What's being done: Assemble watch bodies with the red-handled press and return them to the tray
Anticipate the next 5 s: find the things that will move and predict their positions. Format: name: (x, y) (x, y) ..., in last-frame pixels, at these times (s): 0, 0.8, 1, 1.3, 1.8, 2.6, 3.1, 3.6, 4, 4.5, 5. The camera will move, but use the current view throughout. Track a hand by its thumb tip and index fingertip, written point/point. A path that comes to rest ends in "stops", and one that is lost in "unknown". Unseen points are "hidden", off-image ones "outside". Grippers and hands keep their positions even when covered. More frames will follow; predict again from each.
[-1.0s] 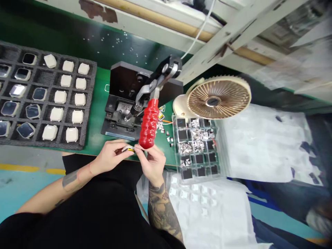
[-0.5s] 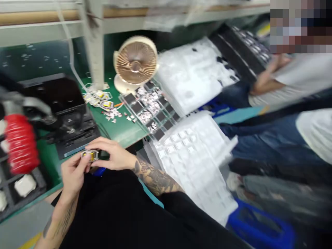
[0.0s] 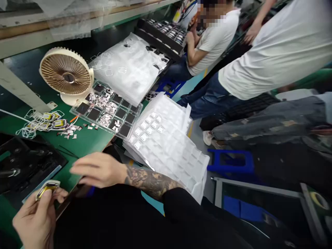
watch body: (48, 189) (57, 180) (56, 183) (57, 182) (58, 182) (11, 211) (5, 216) outside outside outside outside
white watch back cover: (160, 129) (162, 130) (161, 131) (161, 131) (102, 141) (27, 198) hidden hidden hidden hidden hidden
watch body: hidden hidden hidden hidden hidden hidden hidden (6, 185) (22, 179) (39, 173) (49, 166)
left hand: (54, 187)/(51, 188) (63, 181)/(58, 168) (65, 183)/(57, 170) (66, 182)/(60, 172) (68, 181)/(61, 171) (39, 198)/(42, 185) (39, 200)/(36, 191) (37, 216)/(29, 206) (37, 209)/(23, 201) (33, 196)/(17, 187) (42, 176)/(45, 167)
right hand: (85, 177)/(76, 168) (162, 132)/(161, 127) (161, 132)/(160, 130) (162, 130)/(161, 128) (106, 145)/(105, 143) (48, 188)/(38, 181) (31, 189)/(15, 186) unknown

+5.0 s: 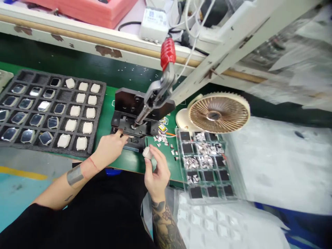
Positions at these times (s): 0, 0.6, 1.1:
red press handle: (168, 53) (166, 57) (146, 135)
watch body: (148, 152) (68, 94) hidden
left hand: (126, 142)/(130, 138) (67, 95)/(67, 91) (78, 85)/(74, 82)
right hand: (149, 160)/(149, 150) (196, 64)/(194, 35) (130, 138)/(138, 141)

